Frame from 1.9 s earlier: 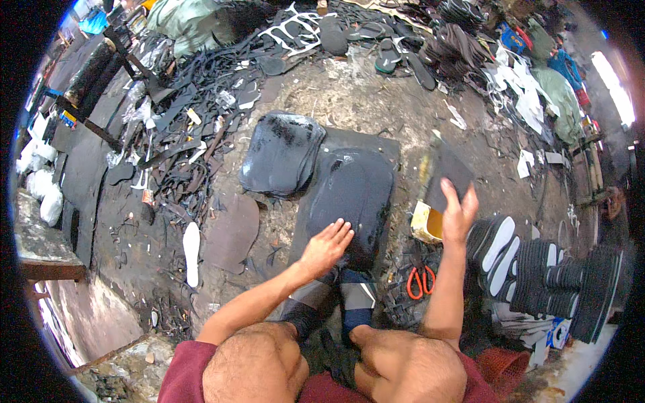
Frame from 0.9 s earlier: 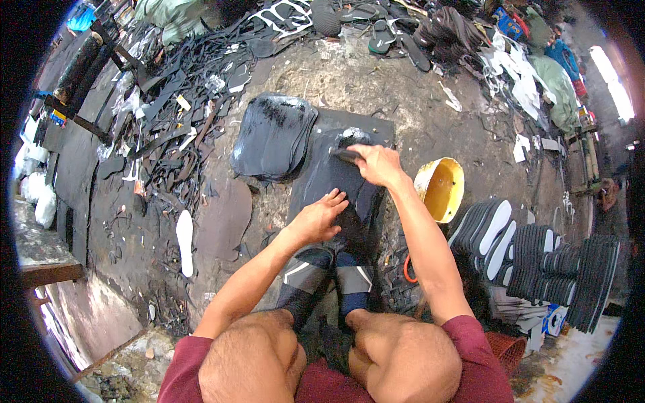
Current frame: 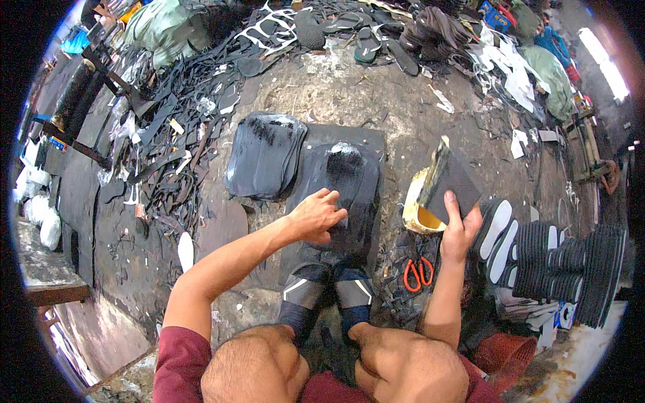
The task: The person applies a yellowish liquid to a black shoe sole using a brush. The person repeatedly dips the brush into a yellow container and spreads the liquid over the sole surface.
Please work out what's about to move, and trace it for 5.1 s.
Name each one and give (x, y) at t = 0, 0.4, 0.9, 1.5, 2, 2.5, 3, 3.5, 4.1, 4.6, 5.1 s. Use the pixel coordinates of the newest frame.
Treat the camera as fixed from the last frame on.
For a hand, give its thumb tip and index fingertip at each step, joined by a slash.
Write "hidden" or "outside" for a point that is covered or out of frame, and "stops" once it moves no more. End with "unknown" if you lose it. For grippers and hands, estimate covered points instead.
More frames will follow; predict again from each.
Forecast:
flat black glue spreader: (450, 185) (453, 184) (478, 189) (470, 197) (448, 127) (318, 136) (322, 166) (314, 217) (369, 166) (368, 161) (348, 242)
black rubber sole sheet: (341, 196) (287, 76) (264, 156) stops
left hand: (323, 231)/(339, 212) (261, 97)/(260, 90) (308, 250)/(306, 245) (343, 255)/(345, 255) (326, 248)/(331, 233) (325, 255)/(335, 236) (328, 253)/(338, 230) (354, 299)/(374, 288) (346, 256)/(356, 241) (342, 257)/(343, 239) (307, 232)/(294, 214)
right hand: (449, 191)/(456, 180) (453, 194)/(458, 186) (473, 192)/(489, 187) (479, 192)/(485, 175) (453, 139)/(457, 120) (326, 152)/(321, 142) (332, 172)/(320, 163) (340, 230)/(328, 217) (382, 175)/(369, 166) (375, 175)/(376, 156) (365, 251)/(351, 243)

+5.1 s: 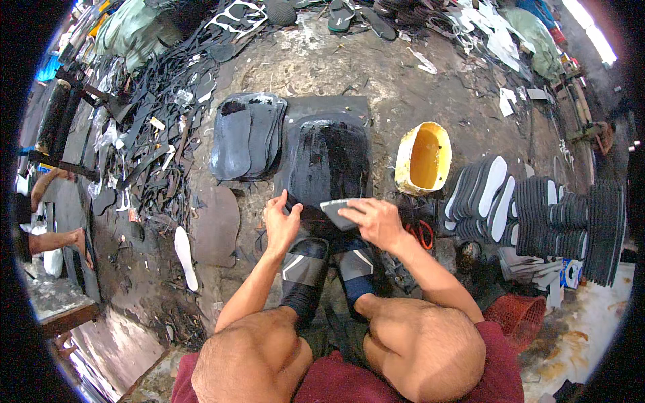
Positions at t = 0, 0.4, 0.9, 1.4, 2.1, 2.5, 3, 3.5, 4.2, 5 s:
flat black glue spreader: (342, 212) (375, 212) (450, 154) (447, 151) (310, 118) (288, 128) (292, 222) (330, 114) (365, 152) (338, 209)
black rubber sole sheet: (328, 168) (328, 168) (330, 161) (246, 119) (247, 136) stops
left hand: (299, 207)/(284, 191) (305, 216)/(296, 185) (317, 172)/(313, 170) (231, 151)/(233, 145) (327, 230)/(333, 209) (321, 222)/(332, 197) (361, 276)/(377, 264) (340, 226)/(345, 208) (330, 225)/(339, 207) (281, 196)/(283, 182)
right hand: (360, 219)/(344, 212) (394, 229)/(387, 206) (447, 164)/(452, 153) (447, 160)/(450, 152) (317, 128)/(316, 119) (298, 142)/(285, 134) (303, 225)/(287, 217) (345, 123)/(329, 119) (364, 151)/(362, 135) (356, 216)/(351, 199)

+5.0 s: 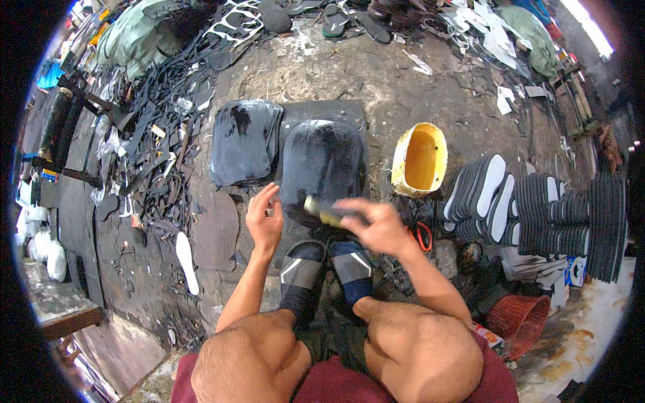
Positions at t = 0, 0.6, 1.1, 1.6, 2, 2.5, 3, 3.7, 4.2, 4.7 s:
flat black glue spreader: (333, 212) (443, 143) (435, 140) (339, 125) (275, 222) (293, 218) (318, 150) (335, 124) (326, 153) (339, 225)
black rubber sole sheet: (322, 169) (322, 159) (234, 100) (245, 142) stops
left hand: (278, 200)/(279, 186) (326, 192)/(323, 187) (233, 143)/(233, 135) (324, 231)/(331, 212) (323, 230)/(329, 206) (352, 267)/(364, 251) (338, 231)/(345, 213) (331, 233)/(341, 212) (334, 237)/(332, 210) (292, 220)/(283, 207)
right hand: (350, 218)/(345, 201) (439, 147)/(450, 135) (431, 147)/(441, 135) (336, 134)/(342, 119) (284, 196)/(265, 196) (309, 222)/(296, 215) (343, 142)/(321, 141) (345, 149)/(334, 138) (340, 157)/(327, 151) (345, 236)/(328, 225)

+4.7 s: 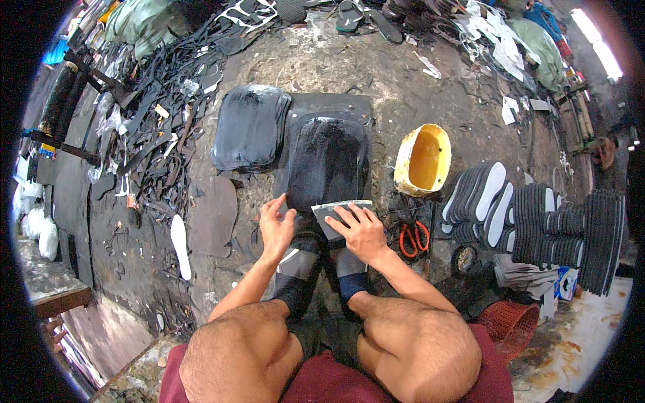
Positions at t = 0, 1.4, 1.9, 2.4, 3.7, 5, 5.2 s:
flat black glue spreader: (340, 218) (458, 147) (476, 139) (459, 87) (299, 179) (338, 202) (346, 213)
left hand: (292, 209)/(283, 196) (289, 208)/(291, 212) (300, 180)/(322, 212) (335, 223)/(337, 209) (345, 242)/(360, 223) (293, 206)/(288, 200) (307, 198)/(295, 194)
right hand: (344, 229)/(328, 217) (455, 146)/(470, 138) (471, 143)/(483, 130) (470, 97)/(463, 87) (319, 183)/(303, 179) (352, 211)/(336, 201) (358, 224)/(340, 213)

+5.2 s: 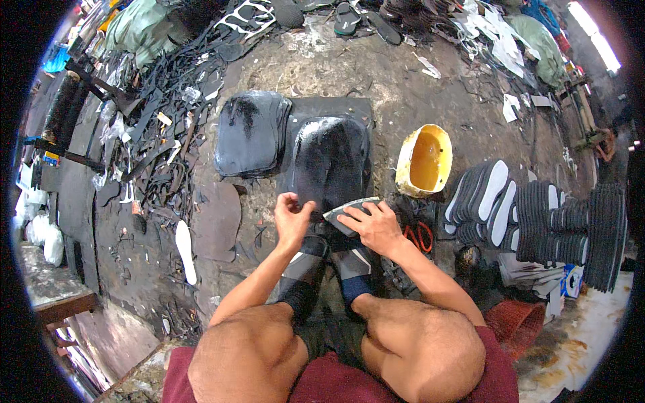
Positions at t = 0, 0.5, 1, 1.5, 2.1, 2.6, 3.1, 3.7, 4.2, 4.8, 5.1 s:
flat black glue spreader: (349, 216) (363, 194) (329, 162) (296, 137) (300, 191) (327, 157) (364, 133) (342, 125) (340, 215) (360, 150) (347, 128)
black rubber sole sheet: (329, 165) (251, 132) (251, 133) (251, 133) (251, 133) (251, 133) (251, 133) (251, 133) (251, 133) hidden hidden
black rubber sole sheet: hidden (326, 167) (326, 167) (326, 167) (326, 167) (326, 167) (326, 167) (326, 167) (327, 162) (254, 132) (250, 132)
left hand: (309, 202)/(298, 198) (229, 162)/(213, 161) (327, 225)/(336, 206) (326, 226)/(336, 208) (347, 259)/(366, 240) (346, 234)/(357, 216) (337, 224)/(349, 208) (317, 203)/(315, 189) (298, 191)/(283, 174) (229, 156)/(215, 147) (323, 220)/(330, 199)
right hand: (360, 226)/(343, 216) (382, 210)/(368, 187) (327, 162)/(319, 147) (307, 142)/(293, 139) (316, 193)/(302, 188) (353, 154)/(331, 146) (377, 143)/(362, 132) (346, 135)/(340, 124) (353, 229)/(333, 220) (366, 161)/(363, 141) (347, 132)/(351, 123)

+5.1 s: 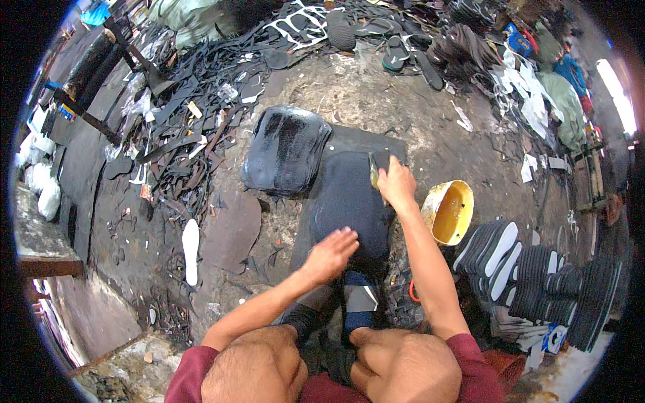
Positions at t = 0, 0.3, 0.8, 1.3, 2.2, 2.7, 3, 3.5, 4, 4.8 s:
flat black glue spreader: (381, 167) (311, 238) (320, 225) (365, 185) (353, 204) (351, 249) (360, 254) (396, 181) (313, 243) (349, 201)
black rubber sole sheet: (352, 205) (352, 205) (352, 205) (352, 205) (352, 205) (352, 205) (352, 189) (285, 150) stops
left hand: (340, 252)/(352, 234) (342, 258)/(355, 242) (358, 287)/(378, 271) (355, 264)/(366, 242) (349, 247)/(355, 236) (312, 215)/(305, 202) (315, 209)/(305, 194) (301, 208)/(292, 188) (341, 261)/(352, 243) (360, 285)/(375, 273)
right hand: (381, 171)/(386, 163) (325, 223)/(310, 220) (336, 231)/(328, 224) (388, 182)/(372, 171) (375, 197)/(364, 190) (368, 255)/(355, 245) (372, 269)/(357, 255) (399, 189)/(406, 174) (330, 232)/(310, 230) (361, 220)/(361, 206)

